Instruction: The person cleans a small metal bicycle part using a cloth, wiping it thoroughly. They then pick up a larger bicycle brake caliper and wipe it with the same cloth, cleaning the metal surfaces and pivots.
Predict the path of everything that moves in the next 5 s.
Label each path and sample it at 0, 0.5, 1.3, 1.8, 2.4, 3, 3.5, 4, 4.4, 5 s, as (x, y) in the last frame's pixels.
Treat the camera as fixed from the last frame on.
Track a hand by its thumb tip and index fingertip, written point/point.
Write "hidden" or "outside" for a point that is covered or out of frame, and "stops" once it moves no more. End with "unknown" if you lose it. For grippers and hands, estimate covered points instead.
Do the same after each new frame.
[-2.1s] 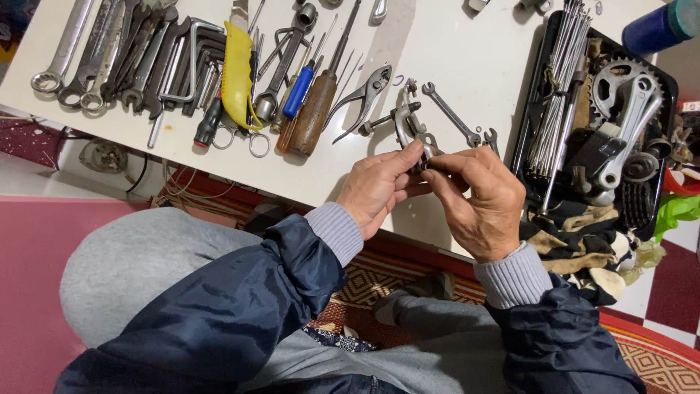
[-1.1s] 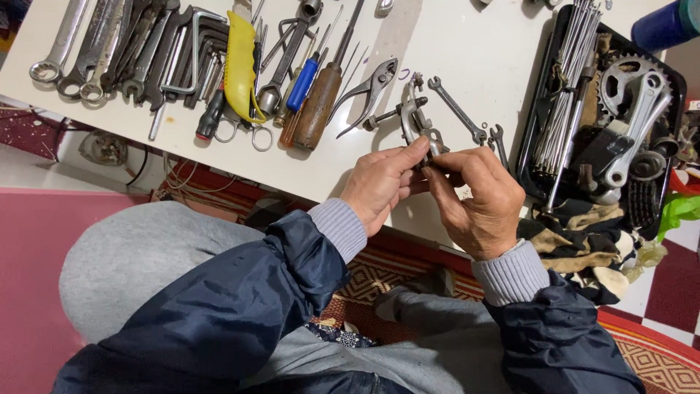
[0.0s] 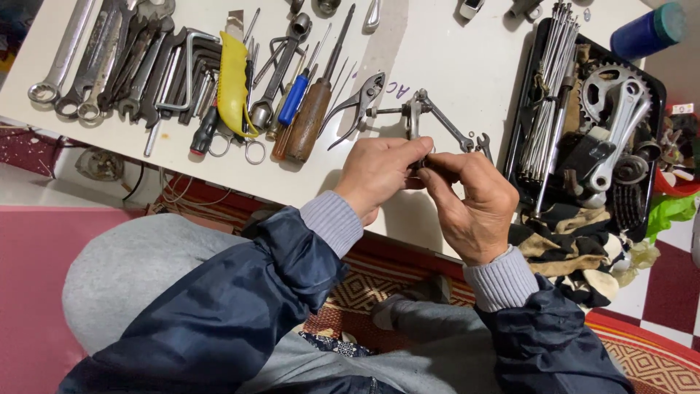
metal bicycle brake caliper: (413, 123) (423, 123) (428, 126) (430, 127) (431, 126) (433, 127) (432, 128) (432, 128) (432, 127) (427, 120)
left hand: (429, 139)/(430, 155) (442, 143)/(438, 156) (444, 146)/(439, 158) (446, 146)/(441, 161) (447, 148)/(440, 161) (445, 148)/(442, 167) (446, 151)/(439, 166) (447, 151)/(439, 164) (448, 149)/(441, 161) (445, 145)/(438, 168)
right hand: (425, 165)/(429, 155) (432, 171)/(443, 158) (436, 170)/(448, 159) (438, 169)/(447, 160) (436, 172)/(447, 162) (437, 174)/(448, 165) (437, 173)/(450, 164) (438, 172)/(447, 165) (440, 171)/(449, 164) (442, 169)/(452, 158)

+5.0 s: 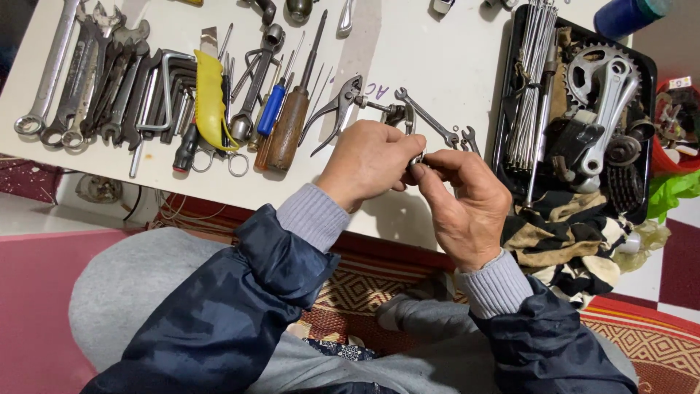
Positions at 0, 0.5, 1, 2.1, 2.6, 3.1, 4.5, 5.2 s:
metal bicycle brake caliper: (401, 118) (412, 122) (414, 121) (417, 126) (415, 125) stops
left hand: (422, 142)/(418, 165) (425, 163)/(417, 148) (421, 155)/(417, 145) (422, 159)/(417, 155) (422, 160)/(417, 154) (423, 161)/(419, 153) (418, 161)/(420, 166) (421, 163)/(421, 167)
right hand: (420, 166)/(428, 154) (430, 165)/(437, 154) (436, 166)/(435, 157) (434, 172)/(437, 173) (432, 175)/(433, 168) (431, 174)/(431, 168) (459, 151)/(443, 168) (444, 172)/(444, 156)

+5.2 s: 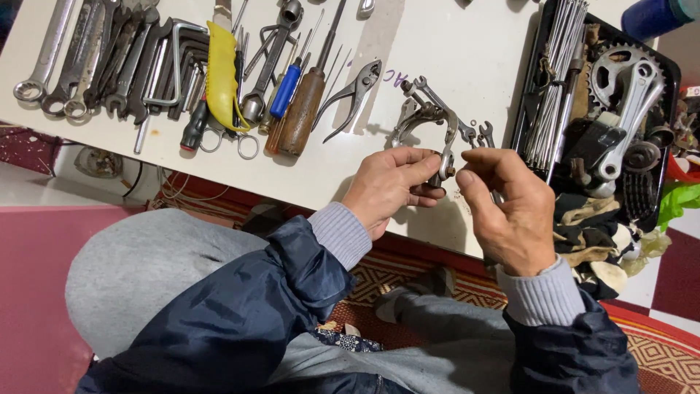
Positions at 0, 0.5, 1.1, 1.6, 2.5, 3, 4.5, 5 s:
right hand: (465, 168)/(467, 151) (451, 174)/(458, 162) (447, 179)/(459, 162) (451, 175)/(456, 163) (450, 174)/(462, 161) (455, 172)/(463, 164) (492, 169)/(495, 155) (454, 173)/(461, 163)

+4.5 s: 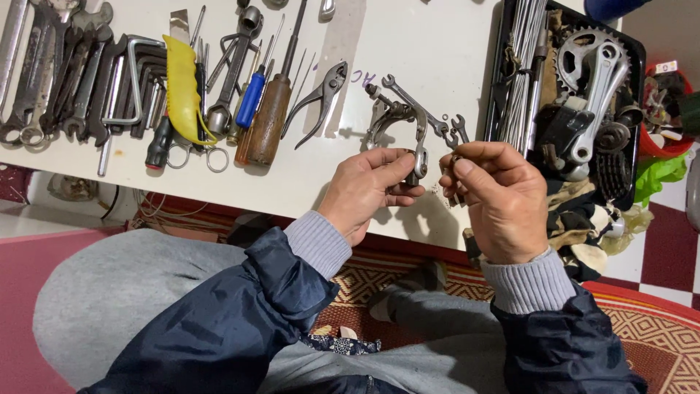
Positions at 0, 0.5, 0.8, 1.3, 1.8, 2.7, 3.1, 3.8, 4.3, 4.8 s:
right hand: (460, 164)/(462, 150) (423, 171)/(427, 160) (422, 171)/(424, 161) (421, 167)/(425, 163) (422, 164)/(431, 177) (436, 160)/(435, 159) (430, 163)/(434, 172) (430, 165)/(432, 178) (429, 171)/(432, 175) (431, 173)/(434, 176)

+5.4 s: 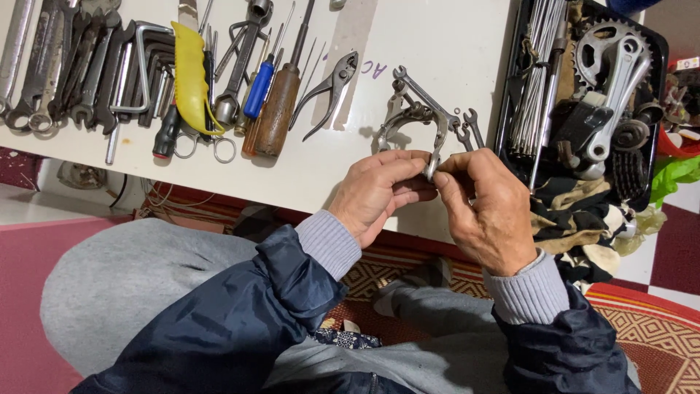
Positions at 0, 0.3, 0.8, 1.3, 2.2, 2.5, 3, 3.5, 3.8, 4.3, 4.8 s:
metal bicycle brake caliper: (420, 117) (420, 116) (394, 115) (423, 150) (633, 204) (630, 196) (624, 200) (650, 199) (646, 193) (650, 199) (581, 182)
black and tan cloth: (568, 217) (568, 217) (568, 217) (592, 221) outside outside outside outside outside outside outside
left hand: (424, 160)/(431, 152) (428, 156)/(431, 155) (416, 149)/(431, 148) (463, 181)/(471, 149) (660, 258)/outside (666, 247)/(686, 227) (658, 254)/(685, 225) (673, 263)/outside (676, 253)/outside (681, 247)/outside (615, 236)/(626, 231)
right hand: (442, 171)/(444, 169) (441, 170)/(443, 168) (495, 196)/(518, 183) (541, 235)/(551, 221) (668, 242)/(660, 235) outside (671, 250)/(680, 243) (673, 257)/(670, 252) outside (663, 223)/(664, 227) (617, 228)/(634, 215)

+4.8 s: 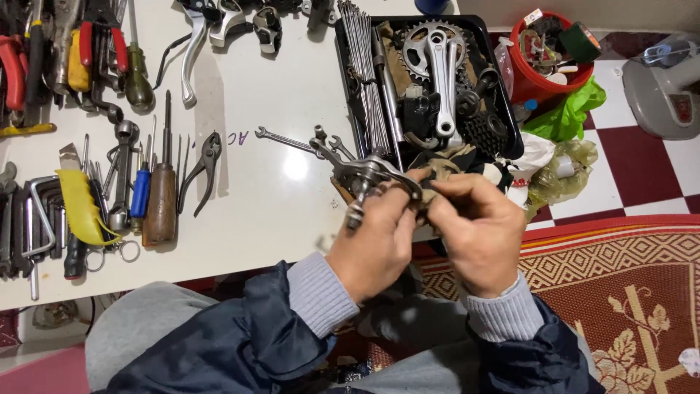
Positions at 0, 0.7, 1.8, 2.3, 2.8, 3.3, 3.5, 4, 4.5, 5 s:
metal bicycle brake caliper: (373, 175) (366, 166) (375, 165) (374, 147) (378, 159) (373, 151) (368, 148) (368, 143) (380, 152) (392, 157)
black and tan cloth: (443, 177) (434, 176) (436, 184) (429, 180) (434, 195) (426, 177) (432, 190) (427, 187) (435, 179) (430, 180)
left hand: (414, 206)/(425, 198) (409, 190)/(426, 160) (407, 197)/(429, 183) (411, 200)/(402, 213) (415, 201)/(424, 210) (409, 194)/(419, 208) (407, 188)/(411, 202) (405, 179)/(419, 174) (400, 182)/(415, 170) (406, 193)/(422, 178)
right hand: (427, 196)/(430, 183) (422, 196)/(426, 185) (427, 204)/(430, 188) (418, 212)/(421, 209) (442, 182)/(448, 167) (424, 194)/(425, 187) (445, 179)/(446, 166) (438, 188)/(439, 180) (456, 191)/(462, 172) (442, 202)/(442, 185)

